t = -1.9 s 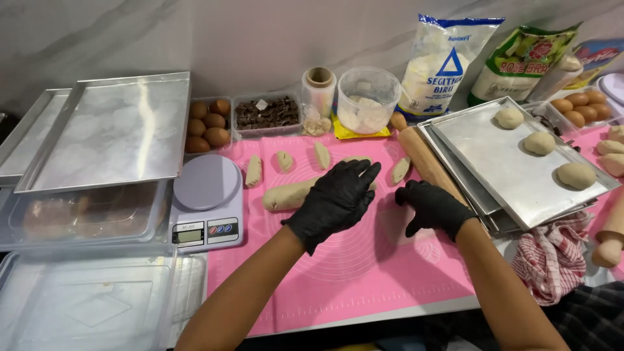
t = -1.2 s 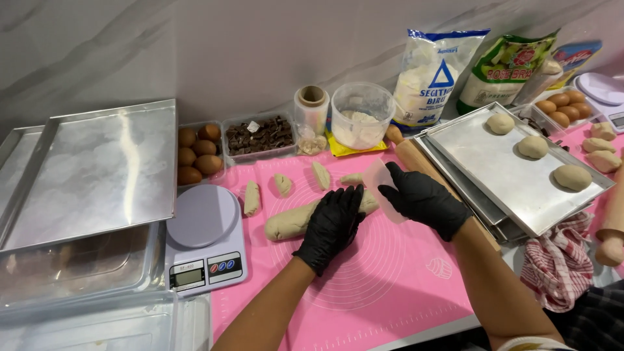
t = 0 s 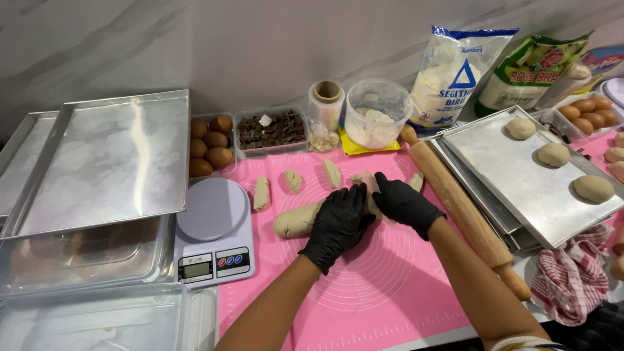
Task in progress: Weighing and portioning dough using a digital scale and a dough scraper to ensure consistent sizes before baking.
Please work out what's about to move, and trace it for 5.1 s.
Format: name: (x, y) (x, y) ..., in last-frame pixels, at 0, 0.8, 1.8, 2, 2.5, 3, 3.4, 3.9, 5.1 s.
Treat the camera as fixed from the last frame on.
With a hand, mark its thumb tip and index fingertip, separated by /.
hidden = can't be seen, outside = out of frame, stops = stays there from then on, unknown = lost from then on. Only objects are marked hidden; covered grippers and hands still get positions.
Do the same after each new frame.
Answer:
pink plastic dough scraper: (372, 195) (455, 158) (455, 157) (452, 159) (454, 159) (447, 162) (424, 175) (388, 198) (366, 194)
small dough piece: hidden (387, 206) (321, 183) (317, 187) stops
small dough piece: (361, 177) (361, 177) (361, 177) (361, 177) (374, 180) (391, 177) (385, 176) stops
left hand: (367, 220)/(363, 183) (383, 210)/(381, 181) (337, 185)/(327, 176) (319, 173)/(312, 173) (373, 183)/(370, 179) (397, 178)/(386, 180) (371, 198)/(365, 180) (369, 214)/(363, 189) (358, 217)/(350, 184)
right hand: (376, 196)/(381, 173) (457, 148)/(460, 141) (456, 143)/(465, 139) (452, 143)/(463, 141) (449, 145)/(463, 142) (442, 149)/(454, 145) (414, 167)/(428, 149) (390, 199)/(398, 166) (370, 200)/(369, 172)

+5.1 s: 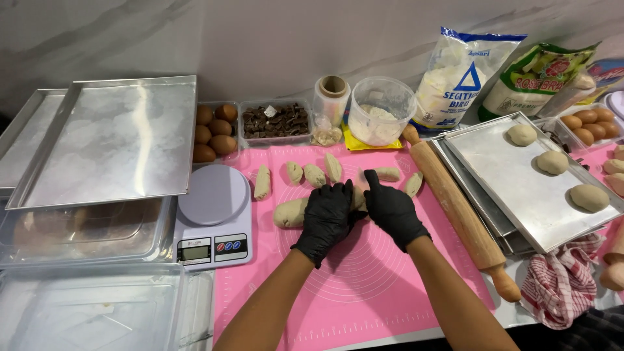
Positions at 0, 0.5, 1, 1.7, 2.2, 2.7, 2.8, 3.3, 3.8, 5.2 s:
pink plastic dough scraper: (365, 190) (358, 188) (393, 187) (445, 164) (444, 163) (395, 196) (394, 201) (385, 196) (398, 188) (398, 201)
large dough log: (321, 208) (319, 210) (321, 210) (323, 211) (323, 211) (323, 211) (322, 210) (323, 209) (323, 213) (328, 227)
small dough piece: hidden hidden (377, 205) (392, 201) (363, 179) stops
left hand: (356, 212)/(350, 179) (360, 199)/(351, 183) (363, 213)/(354, 183) (402, 210)/(393, 198) (361, 163)/(375, 151) (362, 223)/(350, 183) (361, 222)/(350, 183) (365, 223)/(353, 183) (364, 210)/(352, 198) (371, 243)/(356, 206)
right hand: (368, 196)/(369, 169) (361, 197)/(362, 167) (385, 182)/(399, 163) (443, 146)/(458, 140) (439, 147)/(452, 140) (399, 192)/(402, 173) (393, 202)/(397, 181) (388, 190)/(391, 174) (400, 186)/(406, 167) (401, 201)/(409, 176)

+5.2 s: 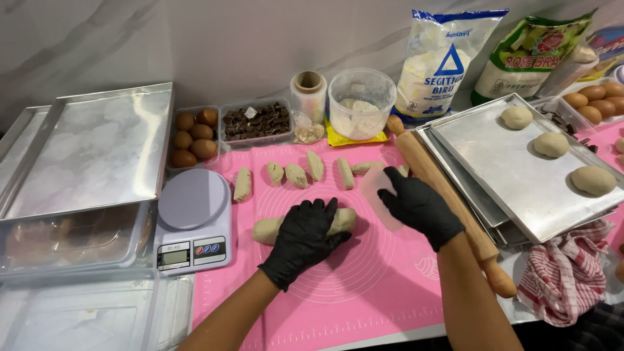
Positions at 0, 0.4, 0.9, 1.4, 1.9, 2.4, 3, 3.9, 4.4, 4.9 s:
pink plastic dough scraper: (379, 195) (353, 200) (349, 194) (339, 196) (336, 198) (333, 201) (345, 202) (428, 147) (437, 145) (445, 142)
left hand: (349, 240)/(333, 202) (347, 236)/(345, 203) (340, 225)/(336, 195) (341, 236)/(333, 194) (341, 233)/(327, 200) (338, 233)/(328, 201) (341, 245)/(331, 206) (382, 209)/(379, 197) (374, 171)/(377, 160) (398, 214)/(388, 185)
right hand: (381, 195)/(389, 168) (357, 213)/(361, 190) (357, 200)/(363, 164) (338, 198)/(345, 170) (341, 213)/(347, 189) (339, 215)/(344, 202) (349, 204)/(357, 180) (427, 133)/(450, 129) (435, 129)/(459, 126) (443, 127)/(467, 126)

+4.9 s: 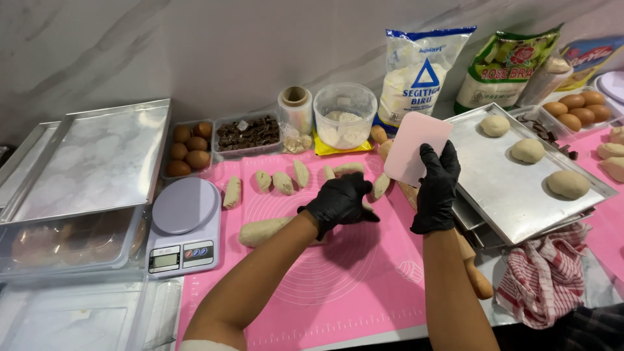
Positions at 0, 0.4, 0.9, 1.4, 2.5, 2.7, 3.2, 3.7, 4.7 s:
pink plastic dough scraper: (417, 149) (413, 151) (413, 152) (371, 170) (386, 238) stops
large dough log: (282, 232) (282, 232) (282, 232) (283, 232) (260, 221) (296, 231) (294, 232) (292, 269) (301, 227)
small dough piece: (366, 206) (359, 194) (361, 195) (351, 188) stops
left hand: (378, 218)/(369, 191) (362, 207)/(355, 191) (372, 195)/(360, 173) (324, 252)/(314, 210) (313, 221)/(308, 191) (342, 255)/(341, 204) (306, 243)/(295, 208) (281, 298)/(278, 255) (305, 211)/(299, 196)
right hand: (415, 135)/(440, 134) (412, 137)/(434, 134) (414, 139)/(437, 135) (362, 164)/(383, 147) (388, 215)/(395, 216) (383, 189)/(392, 190) (296, 231)/(289, 201) (313, 300)/(303, 260) (315, 197)/(317, 200)

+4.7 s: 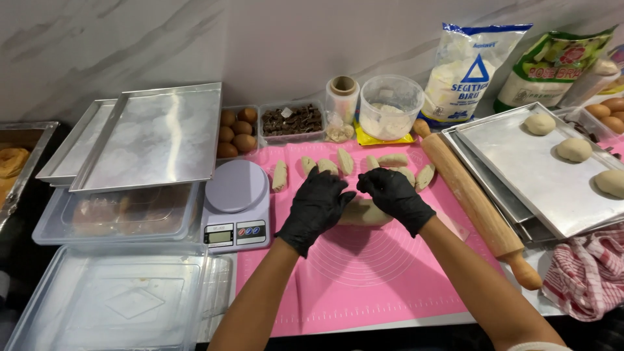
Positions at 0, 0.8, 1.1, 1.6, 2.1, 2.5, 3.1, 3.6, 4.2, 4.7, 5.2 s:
large dough log: (349, 212) (352, 229) (339, 219) (339, 215) (342, 197) (337, 213) (343, 207) (343, 213) (351, 213) (345, 215) (335, 214)
left hand: (355, 196)/(347, 181) (356, 251)/(355, 202) (344, 220)/(336, 180) (337, 237)/(328, 189) (321, 210)/(319, 184) (321, 219)/(332, 198) (332, 223)/(333, 193) (317, 205)/(317, 195) (351, 232)/(342, 202) (341, 229)/(337, 203) (350, 221)/(357, 194)
right hand: (361, 184)/(362, 187) (354, 251)/(352, 216) (354, 238)/(350, 200) (357, 232)/(351, 192) (357, 211)/(350, 177) (355, 220)/(346, 198) (358, 226)/(350, 188) (365, 197)/(362, 188) (355, 233)/(352, 195) (355, 225)/(348, 204) (355, 193)/(352, 181)

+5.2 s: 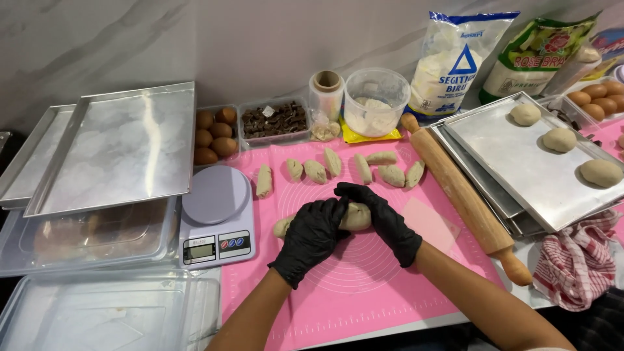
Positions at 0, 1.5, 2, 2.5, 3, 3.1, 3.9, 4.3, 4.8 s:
pink plastic dough scraper: (430, 224) (415, 226) (370, 199) (348, 194) (347, 195) (345, 195) (368, 204) (400, 181) (366, 178)
left hand: (340, 227)/(347, 198) (359, 224)/(349, 197) (356, 228)/(349, 199) (355, 232)/(344, 201) (356, 229)/(342, 202) (357, 229)/(343, 200) (347, 242)/(347, 210) (353, 248)/(347, 198) (355, 243)/(348, 200)
right hand: (345, 198)/(340, 184) (403, 246)/(424, 209) (361, 196)/(373, 173) (341, 195)/(353, 179) (348, 205)/(354, 179) (347, 203)/(351, 178) (359, 194)/(372, 176) (395, 173)/(405, 156) (376, 207)/(386, 194)

